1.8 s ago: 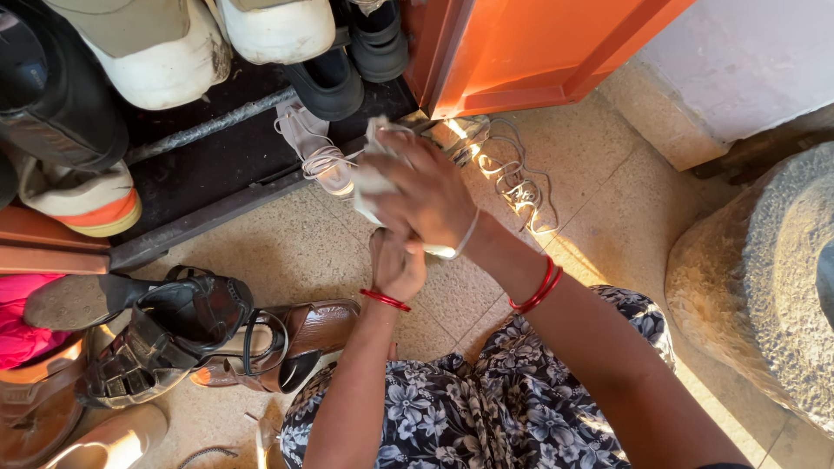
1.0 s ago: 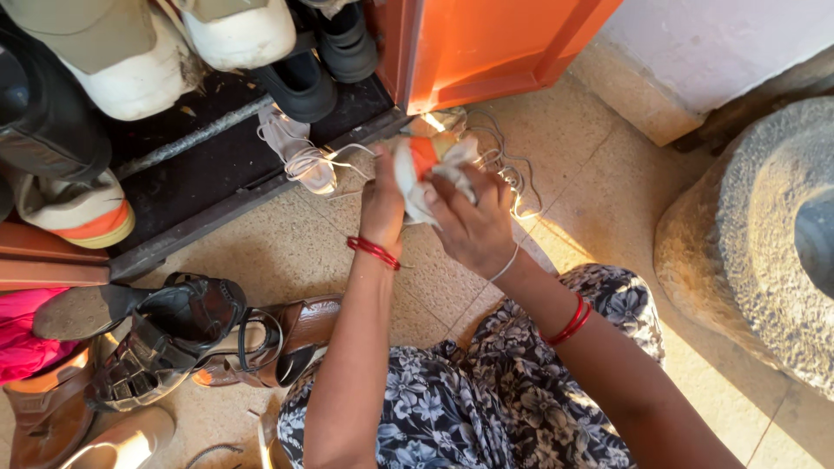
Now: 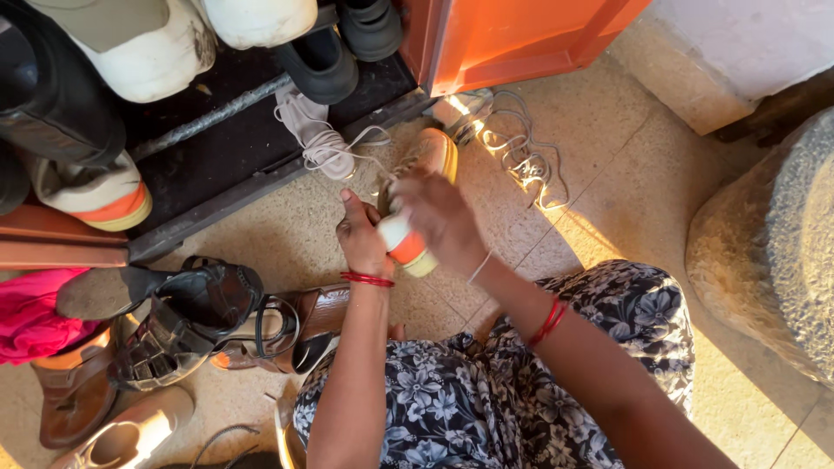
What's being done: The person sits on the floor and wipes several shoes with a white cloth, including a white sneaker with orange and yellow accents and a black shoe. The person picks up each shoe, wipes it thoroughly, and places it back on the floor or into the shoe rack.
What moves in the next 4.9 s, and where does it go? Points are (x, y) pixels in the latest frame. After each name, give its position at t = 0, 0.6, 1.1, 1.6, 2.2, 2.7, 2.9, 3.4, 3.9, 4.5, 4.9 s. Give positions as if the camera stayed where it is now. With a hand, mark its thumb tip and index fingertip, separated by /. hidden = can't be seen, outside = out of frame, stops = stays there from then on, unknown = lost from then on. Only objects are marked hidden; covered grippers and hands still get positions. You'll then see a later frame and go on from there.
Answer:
white cloth: (401, 202) (406, 192) (389, 201) (382, 208) (430, 161) (383, 196) (366, 219) (455, 150) (446, 154) (492, 190) (361, 213)
white sneaker with orange and yellow heel: (420, 195) (423, 214) (425, 202) (427, 197) (405, 211) (418, 194) (421, 196) (419, 205) (418, 203) (419, 220) (394, 215)
left hand: (340, 194)/(367, 227) (343, 190)/(364, 219) (336, 182)/(353, 210) (336, 188)/(350, 212) (311, 202)/(330, 219) (392, 264)/(364, 220) (388, 265)/(351, 220) (373, 239)/(363, 217) (381, 244)/(365, 210) (376, 230)/(326, 219) (383, 235)/(317, 208)
right hand: (403, 212)/(403, 201) (407, 217)/(401, 206) (390, 230)/(384, 216) (387, 230)/(382, 218) (422, 197)/(414, 171) (389, 226)/(378, 205) (377, 235)/(362, 221) (452, 167)/(455, 161) (451, 173)/(444, 172) (482, 197)/(482, 183) (377, 237)/(373, 222)

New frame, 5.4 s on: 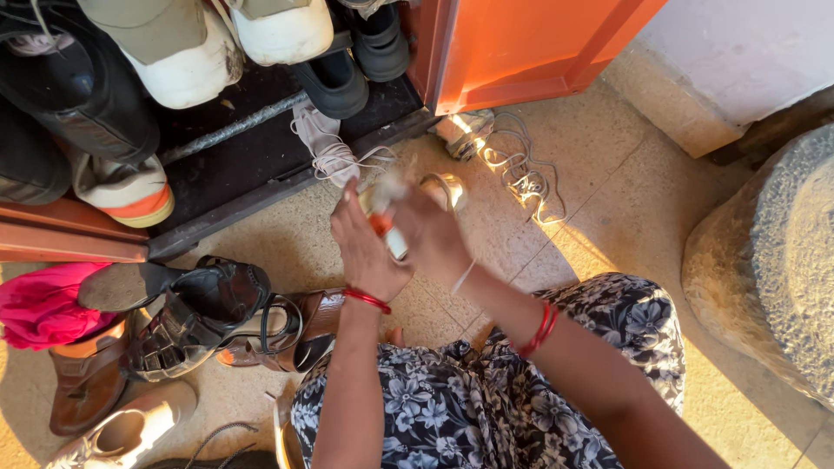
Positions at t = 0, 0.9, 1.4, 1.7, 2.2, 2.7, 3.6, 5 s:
white cloth: (388, 190) (377, 206) (441, 169) (395, 191) (386, 180) (373, 184) (395, 198) (418, 269)
white sneaker with orange and yellow heel: (410, 208) (429, 201) (411, 211) (406, 203) (404, 192) (365, 218) (374, 212) (331, 187)
left hand: (406, 255)/(354, 190) (391, 253)/(358, 190) (395, 251)/(358, 190) (382, 242)/(332, 184) (369, 222)/(314, 199) (335, 216)/(311, 199) (354, 225)/(342, 215) (268, 250)/(281, 226)
right hand: (394, 220)/(389, 208) (385, 229)/(382, 221) (440, 184)/(434, 174) (397, 214)/(388, 196) (377, 220)/(382, 206) (352, 219)/(360, 198) (379, 200)/(369, 210) (389, 247)/(398, 231)

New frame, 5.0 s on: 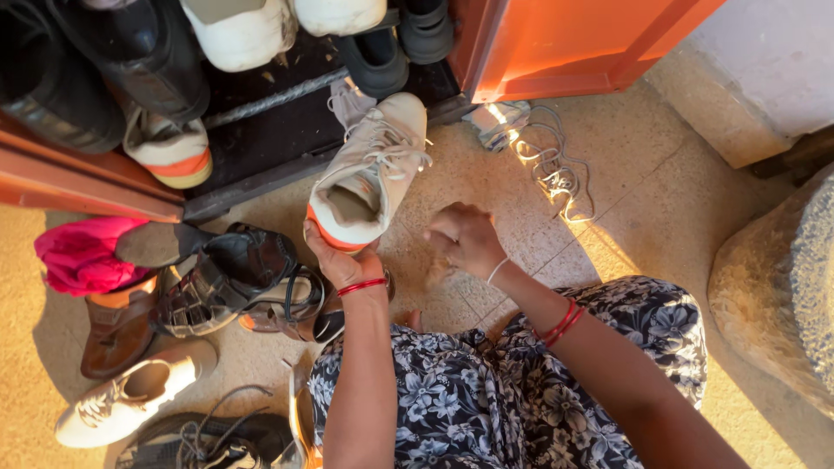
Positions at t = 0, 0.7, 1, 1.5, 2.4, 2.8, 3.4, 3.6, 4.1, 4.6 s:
white cloth: (443, 264) (453, 286) (453, 286) (453, 286) (453, 286) (453, 286) (453, 286) (453, 286) (444, 265) (350, 260)
white sneaker with orange and yellow heel: (370, 172) (303, 169) (266, 131) (251, 115) stops
left hand: (304, 227)/(317, 206) (245, 266)/(261, 222) (241, 225)/(251, 188) (258, 187)/(258, 172) (241, 196)/(255, 177) (234, 187)/(250, 159) (333, 181)/(360, 161) (375, 195)/(400, 184) (397, 222)/(401, 226) (335, 247)/(345, 238)
right hand: (423, 237)/(434, 222) (289, 277)/(312, 246) (277, 221)/(284, 192) (276, 149)/(258, 122) (290, 147)/(293, 123) (287, 147)/(279, 132) (388, 151)/(378, 145) (432, 197)/(429, 186) (457, 260)/(441, 241) (379, 258)/(373, 258)

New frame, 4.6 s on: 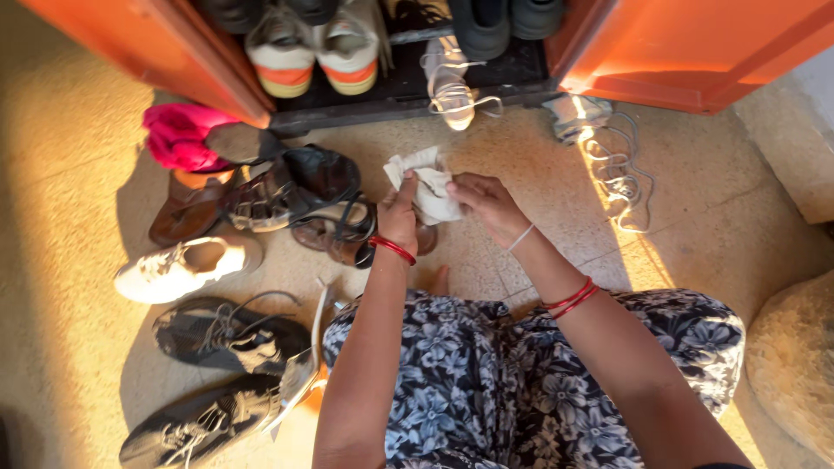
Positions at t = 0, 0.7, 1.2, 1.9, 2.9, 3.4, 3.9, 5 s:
white cloth: (424, 185) (340, 208) (285, 235) (230, 331) (276, 185) (645, 133) (640, 194) (592, 195)
black knit sneaker: (232, 335) (232, 335) (232, 335) (223, 340) (214, 195) (536, 139) (586, 172) (530, 192)
left hand: (410, 174)/(419, 171) (333, 206)/(345, 208) (270, 227)/(278, 230) (208, 348)/(163, 350) (199, 240)/(150, 222) (514, 157)/(512, 122) (648, 139)/(590, 98) (515, 197)/(516, 174)
right hand: (449, 191)/(442, 192) (359, 198)/(351, 197) (285, 224)/(279, 213) (227, 342)/(227, 315) (286, 204)/(278, 171) (596, 152)/(611, 118) (622, 207)/(636, 186) (577, 196)/(578, 184)

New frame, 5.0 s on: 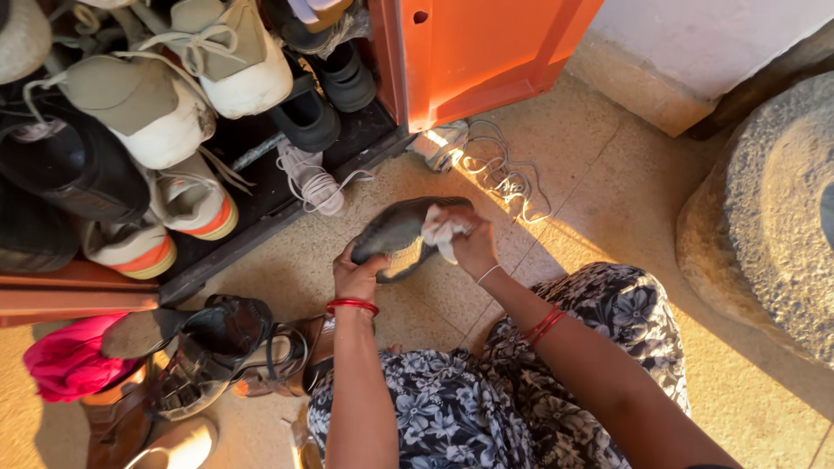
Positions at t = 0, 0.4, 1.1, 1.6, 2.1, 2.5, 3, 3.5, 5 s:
white cloth: (444, 229) (405, 226) (421, 220) (382, 230) (436, 215) (422, 234) (500, 187) (412, 234) (419, 216)
black knit sneaker: (407, 234) (421, 220) (409, 224) (433, 213) (404, 218) (414, 227) (437, 217) (436, 194) (428, 187)
left hand: (388, 256)/(379, 234) (377, 255)/(375, 234) (358, 241)/(355, 229) (356, 243)/(355, 228) (370, 245)/(360, 224) (392, 257)/(383, 236) (402, 251)/(393, 235) (411, 248)/(400, 229) (411, 239)/(404, 229)
right hand: (439, 228)/(431, 221) (403, 237)/(400, 221) (424, 238)/(421, 210) (406, 253)/(386, 234) (456, 226)/(445, 207) (444, 241)/(420, 226) (512, 191)/(507, 183) (416, 246)/(406, 238) (441, 223)/(430, 219)

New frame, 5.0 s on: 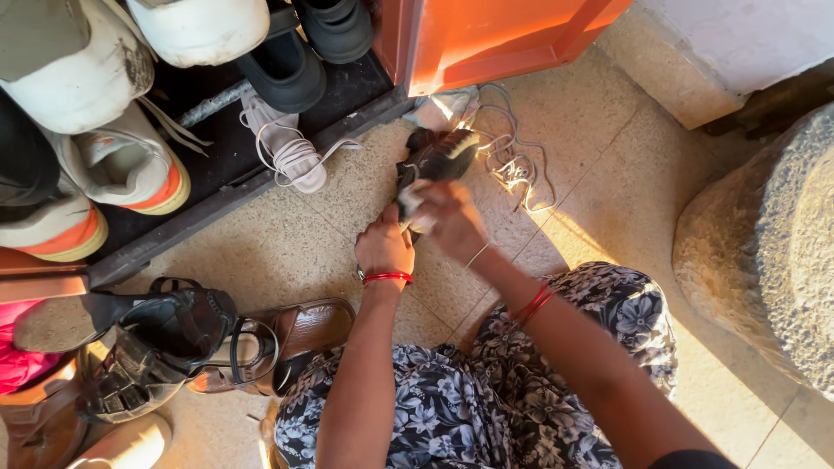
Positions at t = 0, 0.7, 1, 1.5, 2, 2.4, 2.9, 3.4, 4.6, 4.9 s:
white cloth: (414, 202) (540, 140) (543, 124) (442, 178) (382, 248) (418, 205) (347, 237) (463, 189) (438, 201) (427, 190)
black knit sneaker: (430, 172) (465, 176) (464, 169) (402, 229) (370, 239) (351, 227) (362, 213) (360, 212) (358, 204) (357, 201)
left hand: (403, 227)/(396, 215) (423, 226)/(417, 204) (420, 225)/(398, 179) (419, 253)/(363, 202) (394, 250)/(367, 208) (337, 244)/(287, 210) (347, 237)/(312, 211) (325, 235)/(292, 203) (334, 221)/(308, 192) (336, 222)/(309, 196)
right hand: (438, 212)/(427, 206) (539, 142)/(525, 140) (522, 138)/(531, 102) (442, 188)/(447, 153) (376, 266)/(379, 232) (424, 216)/(421, 198) (349, 262)/(336, 233) (472, 190)/(460, 170) (432, 187)/(434, 166) (422, 201)/(412, 182)

